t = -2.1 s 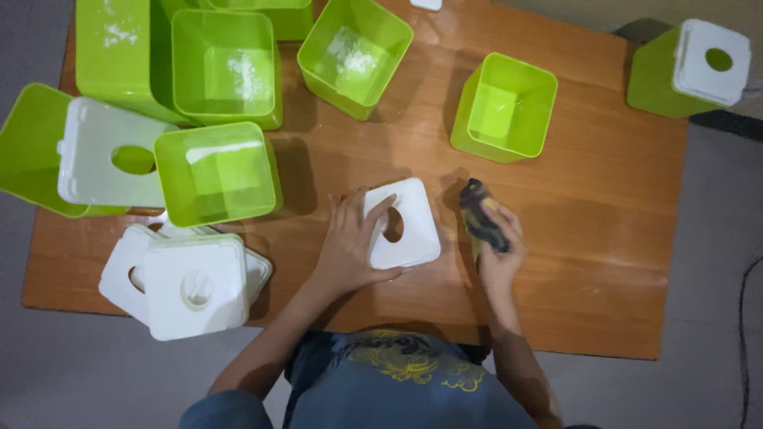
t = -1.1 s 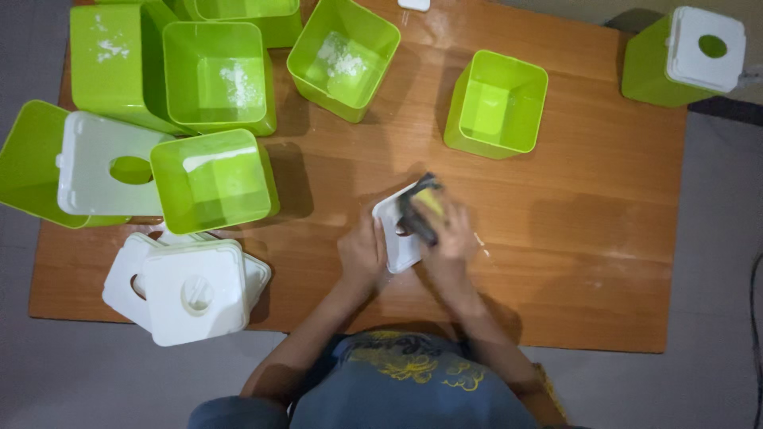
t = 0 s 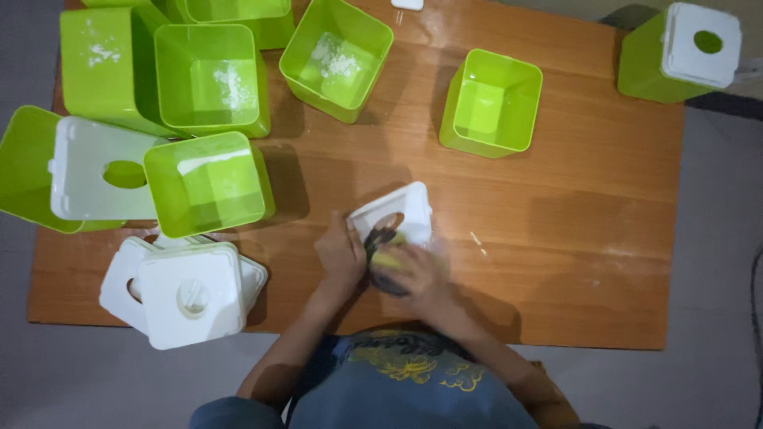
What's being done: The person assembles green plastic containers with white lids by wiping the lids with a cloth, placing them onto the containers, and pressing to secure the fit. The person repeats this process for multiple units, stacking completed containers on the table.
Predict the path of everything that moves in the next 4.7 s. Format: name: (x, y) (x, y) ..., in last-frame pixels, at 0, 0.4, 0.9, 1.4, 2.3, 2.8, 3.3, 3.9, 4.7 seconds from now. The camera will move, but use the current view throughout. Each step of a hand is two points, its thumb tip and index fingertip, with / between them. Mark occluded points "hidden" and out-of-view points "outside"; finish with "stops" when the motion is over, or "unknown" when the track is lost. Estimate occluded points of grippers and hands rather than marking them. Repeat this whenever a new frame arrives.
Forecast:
white square lid with oval hole: (392, 223) (380, 223) (384, 220) (384, 216) (389, 216) (426, 256) (417, 240) (420, 287) (423, 251)
yellow and dark grey cloth: (391, 260) (408, 220) (414, 229) (395, 242) (388, 248) (518, 211) (527, 228) stops
green plastic container: (491, 104) (491, 104) (491, 104) (491, 104) (491, 104) (491, 104) (491, 104) (440, 159) (412, 194)
left hand: (350, 221)/(350, 213) (344, 220)/(347, 219) (345, 222)/(348, 215) (345, 226)/(348, 209) (343, 226)/(348, 216) (399, 295)/(417, 294) (399, 292)/(410, 254) (390, 329)/(431, 251) (405, 297)/(429, 214)
right hand: (391, 281)/(378, 258) (402, 237)/(402, 206) (396, 258)/(392, 227) (388, 268)/(390, 232) (394, 275)/(385, 255) (502, 237)/(523, 205) (482, 171)/(510, 128) (452, 218)/(450, 204) (465, 245)/(470, 217)

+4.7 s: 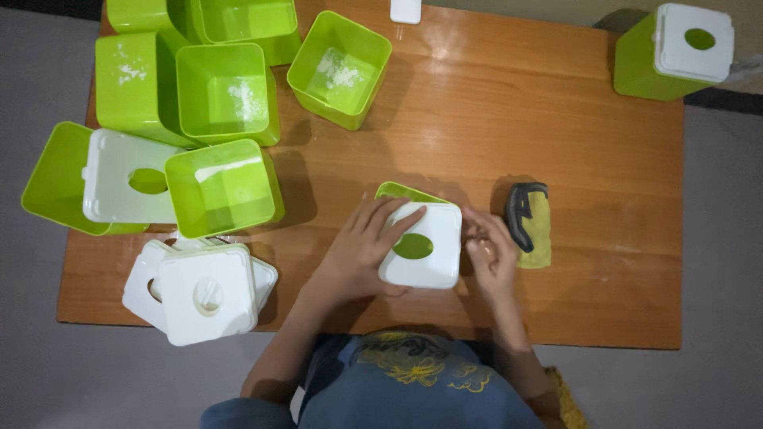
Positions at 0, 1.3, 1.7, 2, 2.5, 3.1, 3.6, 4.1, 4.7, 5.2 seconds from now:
white square lid with oval hole: (420, 245) (421, 234) (426, 241) (426, 239) (417, 241) (413, 244) (420, 243) (448, 249) (422, 253) (438, 249)
green plastic container: (411, 198) (427, 237) (432, 243) (432, 243) (424, 248) (422, 252) (397, 238) (415, 252) (393, 249) (443, 259)
left hand: (406, 290)/(422, 210) (388, 233)/(388, 201) (393, 238)/(390, 203) (393, 236)/(391, 202) (396, 234)/(395, 207) (396, 238)/(396, 209) (400, 301)/(384, 202) (413, 302)/(410, 206) (402, 273)/(394, 209) (439, 247)/(437, 201)
right hand: (461, 240)/(465, 214) (425, 282)/(458, 198) (428, 286)/(464, 208) (428, 286)/(460, 209) (406, 285)/(420, 204) (396, 286)/(413, 203) (409, 289)/(422, 204) (441, 309)/(446, 215) (408, 307)/(403, 221) (436, 255)/(459, 212)

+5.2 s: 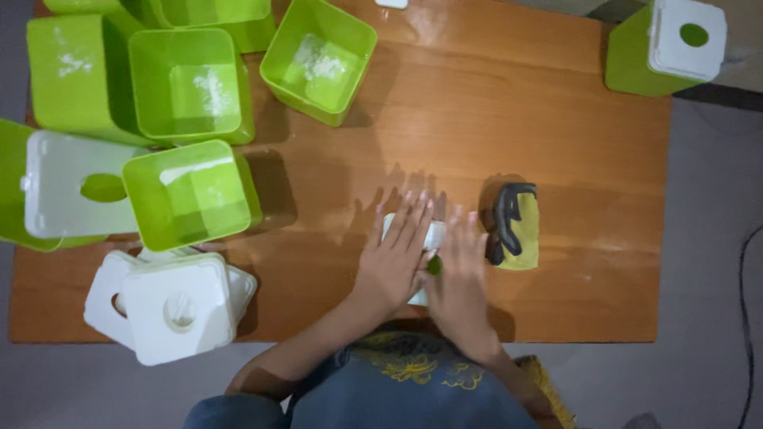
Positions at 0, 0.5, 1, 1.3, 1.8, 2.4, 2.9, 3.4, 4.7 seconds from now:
white square lid with oval hole: (429, 256) (419, 252) (409, 257) (409, 258) (410, 271) (418, 265) (425, 266) (417, 269) (425, 275)
green plastic container: (433, 265) (419, 269) (406, 258) (406, 259) (404, 272) (419, 263) (428, 263) hidden (426, 282)
left hand: (429, 253)/(429, 205) (421, 255)/(417, 213) (404, 246)/(384, 213) (404, 245)/(383, 215) (403, 262)/(372, 232) (411, 273)/(419, 226) (421, 275)/(414, 224) (421, 243)/(417, 198) (428, 247)/(423, 223)
right hand: (427, 263)/(453, 217) (410, 269)/(432, 222) (437, 256)/(440, 234) (437, 250)/(438, 225) (435, 248)/(446, 220) (418, 265)/(434, 219) (420, 259)/(430, 206) (422, 267)/(438, 220) (404, 320)/(450, 238)

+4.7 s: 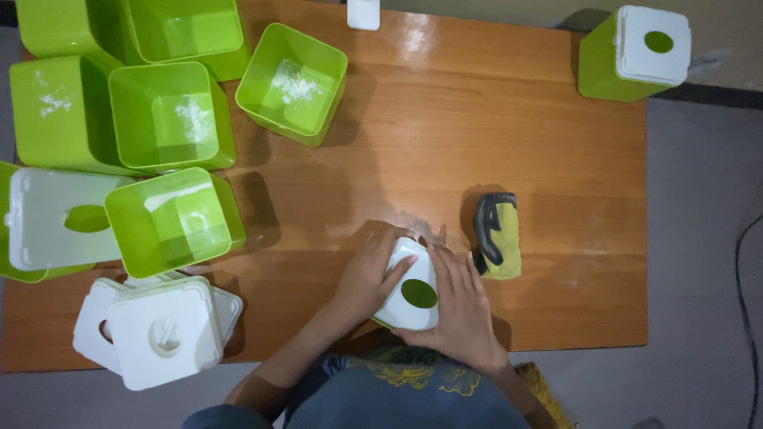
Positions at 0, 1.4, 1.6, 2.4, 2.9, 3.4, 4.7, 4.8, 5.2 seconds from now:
white square lid with oval hole: (412, 287) (417, 288) (419, 291) (412, 291) (440, 313) (431, 313) (431, 334) (431, 335) (423, 305)
green plastic container: (414, 294) (420, 291) (420, 292) (399, 275) (433, 282) (429, 277) (429, 293) (429, 293) (423, 263)
left hand: (413, 259)/(407, 236) (425, 257)/(420, 235) (425, 260)/(423, 238) (398, 270)/(394, 229) (428, 335)/(426, 246) (428, 329)/(421, 254) (423, 343)/(419, 286) (425, 343)/(420, 285) (419, 306)/(407, 245)
right hand: (395, 333)/(435, 249) (394, 331)/(436, 243) (396, 307)/(435, 245) (397, 301)/(434, 243) (432, 321)/(460, 259) (432, 317)/(469, 241) (426, 338)/(472, 254) (427, 338)/(470, 254) (438, 293)/(448, 233)

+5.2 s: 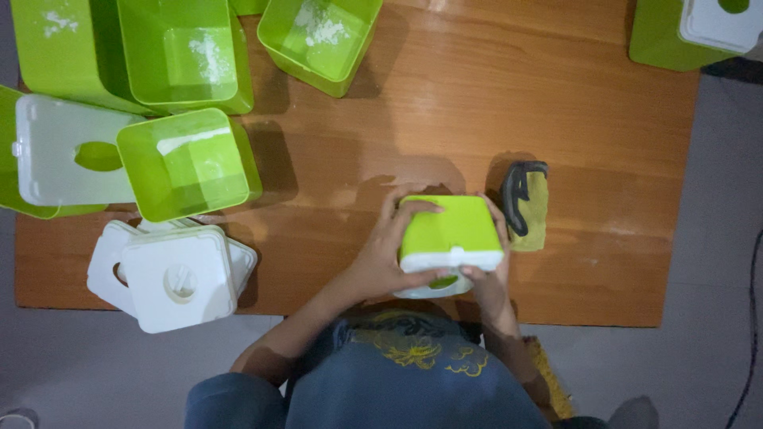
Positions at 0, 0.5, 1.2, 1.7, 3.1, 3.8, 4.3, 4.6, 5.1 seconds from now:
white square lid with oval hole: (446, 273) (422, 258) (422, 263) (423, 263) (426, 252) (429, 229) (445, 189) (480, 129) outside
green plastic container: (449, 229) (423, 259) (419, 263) (419, 262) (424, 252) (424, 229) (439, 189) (469, 131) (579, 17)
left hand: (442, 273)/(436, 209) (418, 225)/(409, 210) (446, 261)/(447, 250) (440, 280)/(435, 264) (418, 237)/(421, 191) (424, 266)/(414, 212) (453, 232)/(423, 165) (487, 173)/(477, 112) (621, 31)/outside
right hand: (463, 262)/(478, 200) (454, 222)/(467, 203) (449, 265)/(462, 263) (441, 273)/(454, 271) (400, 276)/(444, 204) (488, 212)/(515, 175) (449, 242)/(469, 198) (483, 193)/(510, 135) (606, 44)/outside

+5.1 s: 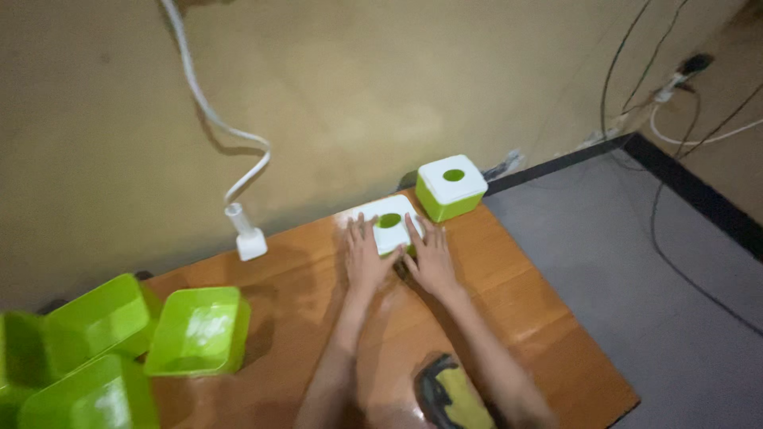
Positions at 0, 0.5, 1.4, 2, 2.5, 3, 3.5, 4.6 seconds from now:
white square lid with oval hole: (386, 224) (397, 201) (397, 204) (381, 186) stops
green plastic container: (392, 238) (405, 222) (404, 225) (382, 202) stops
green plastic container with white streak: outside outside outside outside outside outside outside (99, 304)
left hand: (402, 245)/(374, 216) (412, 220)/(382, 192) (414, 222)/(380, 189) (320, 282)/(333, 262) (280, 428)/(265, 383) outside/(231, 400) outside (185, 329)/(79, 346)
right hand: (403, 253)/(410, 216) (450, 233)/(482, 220) (438, 229)/(482, 213) (390, 265)/(397, 237) (287, 358)/(263, 348) (240, 379)/(209, 367) outside (202, 288)/(188, 289)

